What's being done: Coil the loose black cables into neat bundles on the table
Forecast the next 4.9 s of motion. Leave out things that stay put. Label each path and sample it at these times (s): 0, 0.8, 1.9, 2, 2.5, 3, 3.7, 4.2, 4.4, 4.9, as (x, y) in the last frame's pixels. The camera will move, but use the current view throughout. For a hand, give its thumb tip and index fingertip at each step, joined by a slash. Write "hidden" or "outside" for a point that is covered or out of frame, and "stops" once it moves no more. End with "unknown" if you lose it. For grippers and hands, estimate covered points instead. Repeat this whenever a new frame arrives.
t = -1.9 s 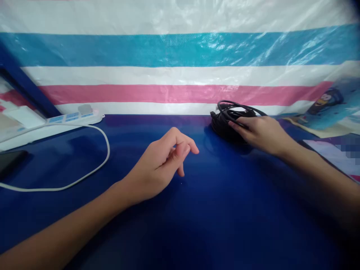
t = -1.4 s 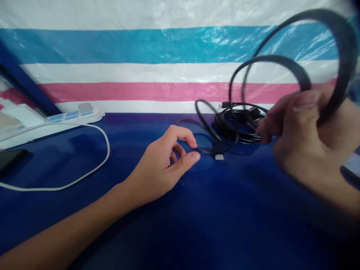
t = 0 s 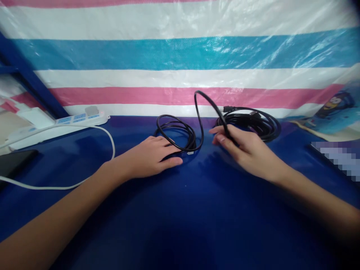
black HDMI cable: (188, 131) (189, 134) (183, 140) (183, 136) (180, 128) (190, 150) (198, 152) (198, 165) (197, 164) (199, 161)
left hand: (180, 155)/(182, 149) (180, 134)/(162, 146) (185, 123)/(162, 151) (175, 117)/(150, 145) (171, 115)/(147, 147) (190, 133)/(189, 143) (183, 124)/(181, 126) (181, 131)/(183, 122) (187, 131)/(185, 121) (188, 139)/(199, 127)
right hand: (217, 137)/(210, 135) (248, 112)/(205, 130) (198, 180)/(199, 179) (196, 177)/(203, 178) (226, 128)/(211, 133) (211, 142)/(204, 141) (225, 130)/(220, 133) (207, 146)/(203, 144) (208, 141)/(206, 149) (211, 139)/(213, 135)

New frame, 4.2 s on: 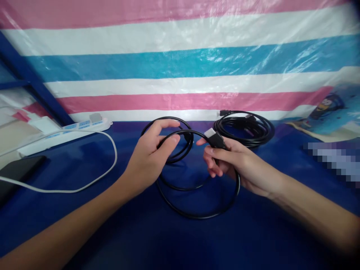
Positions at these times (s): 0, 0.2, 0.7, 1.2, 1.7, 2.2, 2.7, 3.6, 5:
black HDMI cable: (194, 165) (193, 164) (194, 161) (193, 156) (200, 165) (194, 156) (207, 186) (198, 180) (200, 208)
left hand: (178, 133)/(179, 126) (183, 134)/(181, 125) (183, 141)/(192, 130) (169, 132)/(152, 148) (189, 151)/(185, 149) (168, 130)/(167, 135) (195, 152)/(187, 145) (192, 143)/(190, 153) (210, 172)/(212, 166)
right hand: (202, 147)/(199, 145) (203, 142)/(202, 150) (205, 140)/(208, 137) (207, 142)/(205, 154) (206, 147)/(205, 151) (206, 146)/(202, 136) (205, 163)/(200, 156) (206, 147)/(207, 124) (207, 154)/(202, 142)

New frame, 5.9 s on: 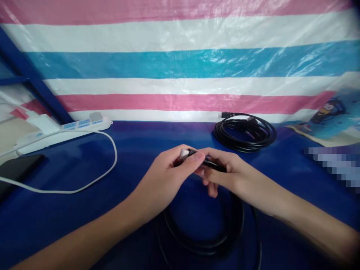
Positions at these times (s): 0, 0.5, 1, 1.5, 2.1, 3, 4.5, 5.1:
black HDMI cable: (205, 206) (199, 187) (215, 166) (206, 170) (213, 191) (200, 158) (206, 161) (211, 156)
left hand: (205, 150)/(204, 163) (178, 127)/(175, 142) (174, 133)/(179, 142) (194, 142)/(186, 151) (204, 156)/(200, 168) (173, 133)/(163, 149) (183, 138)/(168, 155) (177, 127)/(182, 145)
right hand: (197, 168)/(188, 160) (209, 143)/(216, 173) (229, 129)/(227, 146) (214, 146)/(205, 137) (221, 148)/(219, 160) (223, 144)/(214, 160) (218, 142)/(213, 151) (228, 135)/(220, 139)

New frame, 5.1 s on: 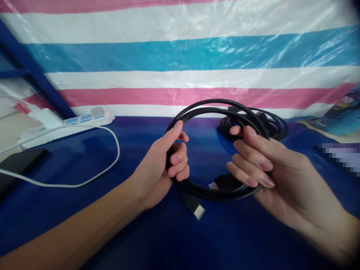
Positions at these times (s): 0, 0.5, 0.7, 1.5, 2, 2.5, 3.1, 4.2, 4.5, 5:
black HDMI cable: (218, 151) (214, 185) (214, 181) (193, 140) (222, 144) (223, 175) (215, 192) (181, 121) (215, 145) (219, 190)
left hand: (181, 121)/(187, 140) (201, 139)/(198, 159) (199, 150)/(172, 157) (157, 120)/(151, 141) (184, 136)/(189, 167) (205, 159)/(173, 169) (207, 165)/(184, 166) (148, 108)/(132, 132) (182, 132)/(159, 152) (210, 167)/(190, 173)
right hand: (237, 130)/(229, 133) (223, 150)/(220, 156) (223, 144)/(213, 148) (287, 112)/(218, 125) (238, 141)/(230, 125) (228, 154)/(218, 149) (215, 161)/(210, 155) (230, 127)/(217, 134) (250, 121)/(231, 122) (208, 165)/(204, 153)

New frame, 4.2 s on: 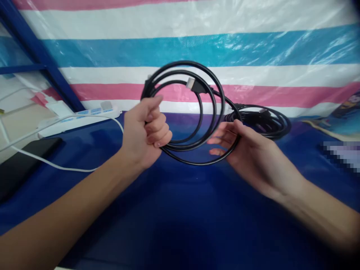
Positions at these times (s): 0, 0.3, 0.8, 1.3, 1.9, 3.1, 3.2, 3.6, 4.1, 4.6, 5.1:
black HDMI cable: (188, 113) (220, 134) (221, 175) (214, 179) (217, 164) (254, 182) (252, 181) (217, 162) (199, 142) (219, 154) (221, 183)
left hand: (159, 100)/(145, 119) (190, 122)/(168, 138) (214, 154)/(195, 159) (201, 127)/(197, 151) (186, 114)/(189, 145) (240, 148)/(206, 187) (224, 131)/(201, 172) (184, 112)/(180, 140) (160, 103)/(162, 126) (191, 110)/(184, 140) (211, 129)/(208, 161)
right hand: (234, 119)/(221, 126) (253, 113)/(235, 114) (211, 152)/(208, 143) (215, 148)/(212, 131) (231, 129)/(217, 146) unknown

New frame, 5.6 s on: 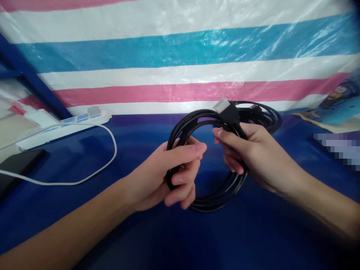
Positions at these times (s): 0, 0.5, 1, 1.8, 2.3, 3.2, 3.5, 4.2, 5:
black HDMI cable: (207, 160) (207, 171) (213, 174) (210, 168) (200, 163) (191, 170) (191, 169) (200, 147) (189, 154)
left hand: (204, 143)/(196, 162) (209, 147)/(166, 165) (226, 179)/(172, 198) (210, 150)/(171, 170) (182, 120)/(172, 149) (189, 143)/(179, 148) (193, 140)/(182, 143) (188, 127)/(184, 134) (177, 133)/(173, 137)
right hand: (211, 129)/(220, 144) (206, 154)/(219, 171) (209, 161)/(199, 149) (256, 108)/(202, 130) (216, 117)/(200, 131) (189, 141)/(192, 140) (189, 144)/(188, 141) (207, 126)/(210, 130) (194, 135)/(189, 136)

